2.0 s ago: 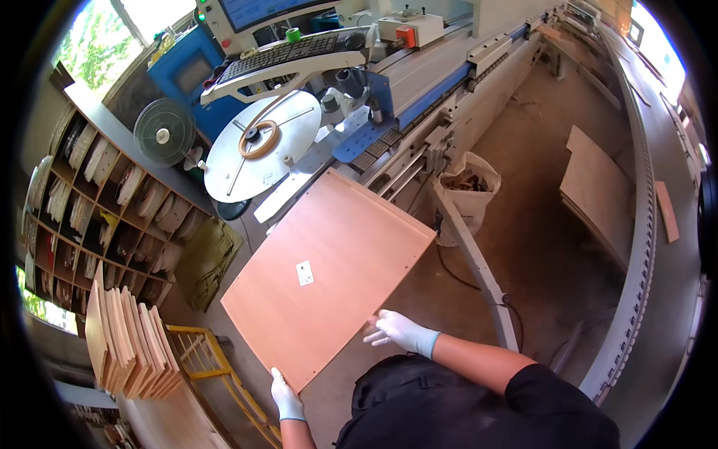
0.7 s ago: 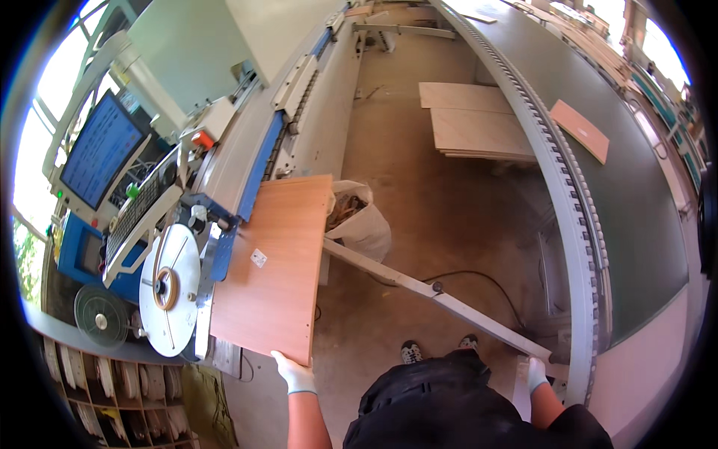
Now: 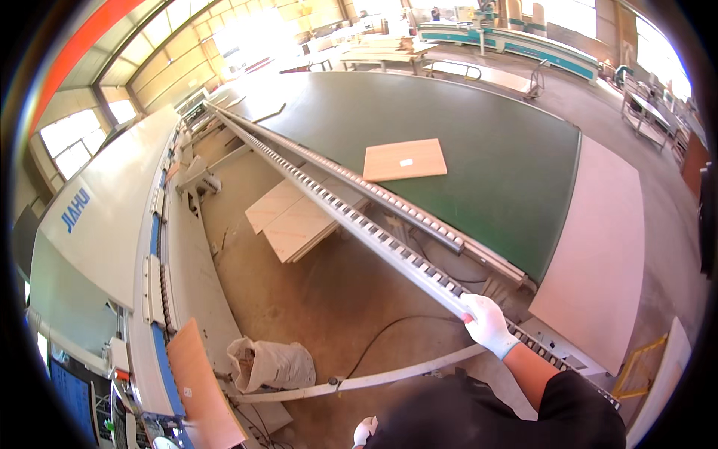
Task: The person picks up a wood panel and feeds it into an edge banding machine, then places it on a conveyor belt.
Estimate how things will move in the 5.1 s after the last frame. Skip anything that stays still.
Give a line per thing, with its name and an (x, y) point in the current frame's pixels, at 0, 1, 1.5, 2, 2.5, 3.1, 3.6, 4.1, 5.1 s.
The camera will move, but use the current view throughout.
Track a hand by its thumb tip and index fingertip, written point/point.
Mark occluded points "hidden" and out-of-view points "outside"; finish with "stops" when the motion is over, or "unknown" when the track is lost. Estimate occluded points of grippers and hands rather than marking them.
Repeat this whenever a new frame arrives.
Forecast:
small labeled wood panel: (404, 161) (404, 161) (404, 161) (404, 161) (545, 214) (537, 218) (419, 281) (316, 414) outside
left hand: (377, 413)/(374, 420) (390, 414)/(390, 413) (389, 404)/(392, 409) (398, 413)/(395, 413) (397, 397)/(398, 402) (413, 339)/(420, 337) (368, 338)/(376, 328) outside/(334, 443) outside
right hand: (466, 314)/(465, 297) (455, 308)/(454, 289) (496, 276)/(493, 267) (559, 281)/(560, 278) (576, 251)/(571, 251) (598, 225)/(588, 216) (475, 256)/(459, 236) (341, 371)/(331, 365) (347, 437)/(344, 436)

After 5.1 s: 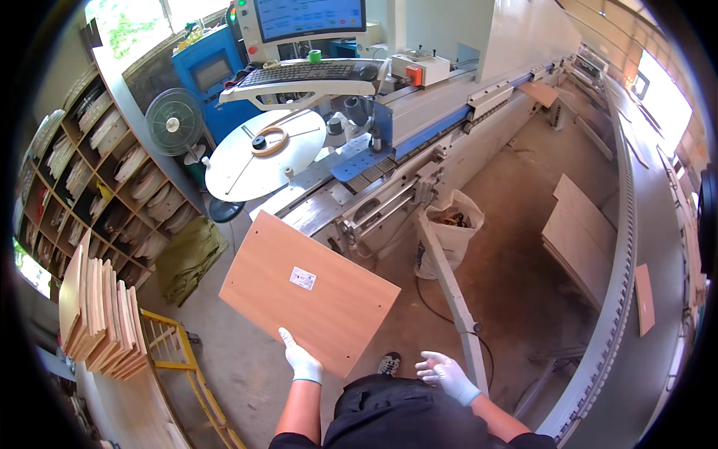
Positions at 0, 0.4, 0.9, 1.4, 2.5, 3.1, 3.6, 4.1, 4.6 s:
small labeled wood panel: (307, 292) (298, 296) (308, 258) (317, 238) (533, 92) stops
small labeled wood panel: (644, 299) (644, 299) (644, 299) (644, 299) (644, 299) (644, 299) outside outside (541, 390)
left hand: (282, 327)/(297, 319) (283, 325)/(298, 316) (323, 275)/(335, 272) (351, 239)/(361, 245) (360, 248)/(373, 256) (406, 356)/(405, 352) (399, 373)/(398, 371) (504, 371)/(498, 370) (530, 356)/(529, 355)
right hand: (432, 358)/(425, 351) (457, 361)/(450, 360) (447, 366)/(445, 361) (458, 403)/(457, 394) outside outside outside outside (534, 446)/(543, 435)

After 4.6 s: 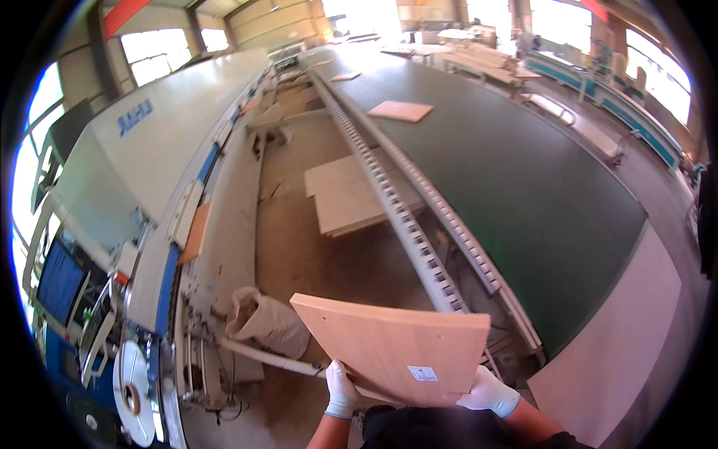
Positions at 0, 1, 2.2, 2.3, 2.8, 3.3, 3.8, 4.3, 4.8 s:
small labeled wood panel: (395, 350) (233, 402) (132, 415) (131, 408) (143, 379) (148, 346) (216, 217) stops
left hand: (333, 355)/(348, 346) (239, 423)/(246, 416) (205, 426)/(211, 420) (202, 422)/(210, 416) (194, 381)/(205, 377) (211, 370)/(215, 362) (265, 421)/(271, 420) (302, 402)/(306, 405) (370, 420)/(372, 418)
right hand: (448, 391)/(443, 376) (328, 384)/(323, 372) (425, 385)/(424, 386) (422, 393)/(421, 393) (423, 407)/(418, 407) (434, 424)/(432, 423) (438, 363)/(431, 348) (550, 347)/(545, 341) (561, 373)/(556, 369)

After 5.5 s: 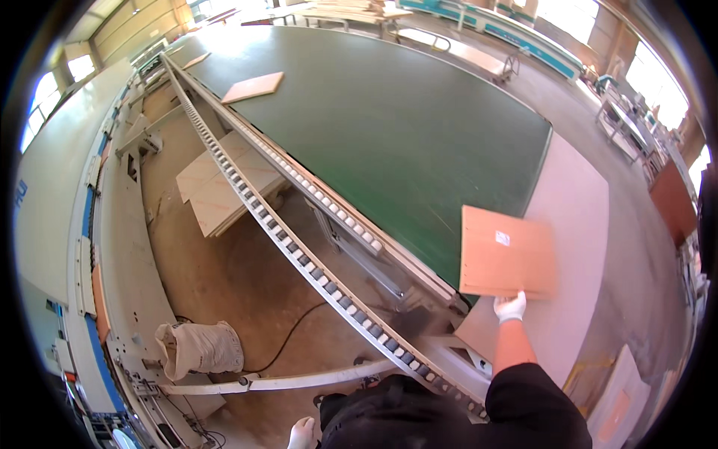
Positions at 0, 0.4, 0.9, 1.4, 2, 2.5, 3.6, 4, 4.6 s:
grooved wood panel: (507, 253) (540, 264) (456, 233) (256, 340) outside outside (169, 436) (149, 412) (83, 261)
left hand: (315, 423)/(314, 418) (314, 408)/(314, 403) (381, 367)/(393, 345) outside/(245, 437) outside outside outside outside/(175, 447) (294, 422)/(298, 416)
right hand: (523, 285)/(515, 283) (550, 279)/(548, 282) (491, 293)/(485, 272) (285, 326)/(271, 324) (186, 440)/(188, 440) (242, 422)/(248, 423) (313, 392)/(316, 387) (368, 359)/(360, 348) (492, 309)/(484, 306)

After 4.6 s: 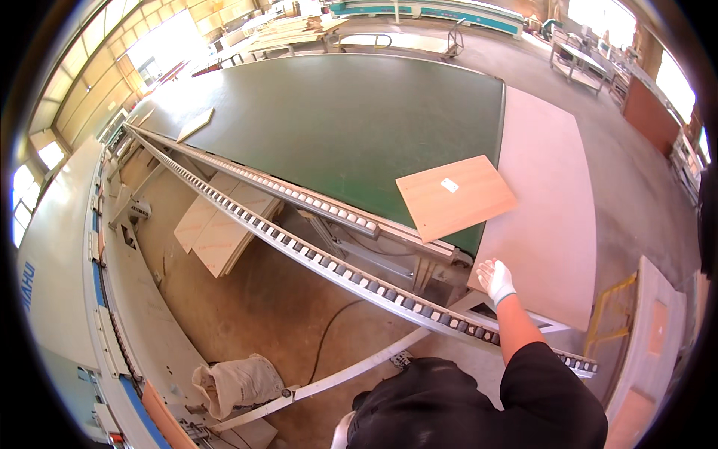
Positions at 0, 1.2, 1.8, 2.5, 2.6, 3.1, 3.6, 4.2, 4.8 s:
small labeled wood panel: (454, 198) (508, 200) (353, 250) (244, 437) outside outside outside outside outside
left hand: (346, 419)/(348, 414) (334, 399)/(338, 393) (280, 348)/(303, 323) outside outside outside outside outside outside
right hand: (497, 256)/(488, 257) (524, 223)/(521, 229) (370, 361)/(369, 342) (297, 401)/(279, 385) (289, 415)/(272, 403) (256, 441)/(259, 448) (324, 392)/(326, 394) (377, 372)/(375, 372) (389, 372)/(388, 372)

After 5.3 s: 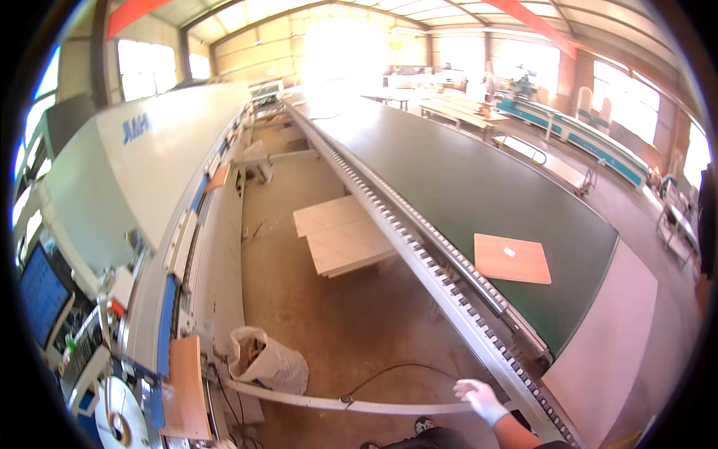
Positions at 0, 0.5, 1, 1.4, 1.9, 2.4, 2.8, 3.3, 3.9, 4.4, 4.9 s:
small labeled wood panel: (512, 258) (512, 258) (512, 258) (568, 317) (583, 338) (585, 270) (465, 307) (358, 394) (297, 443) outside outside
left hand: (202, 448)/(209, 440) (373, 427)/(372, 425) outside outside (383, 447)/(385, 446) (488, 371)/(484, 357) (390, 366)/(395, 354) outside/(286, 447) outside outside unknown
right hand: (464, 390)/(456, 383) (549, 348)/(546, 345) (560, 369)/(557, 368) (559, 348)/(552, 347) (576, 358)/(571, 354) (590, 309)/(587, 301) (529, 339)/(522, 318) (477, 350)/(451, 351) (378, 373)/(365, 377) (330, 408)/(321, 415) (330, 438)/(326, 446)

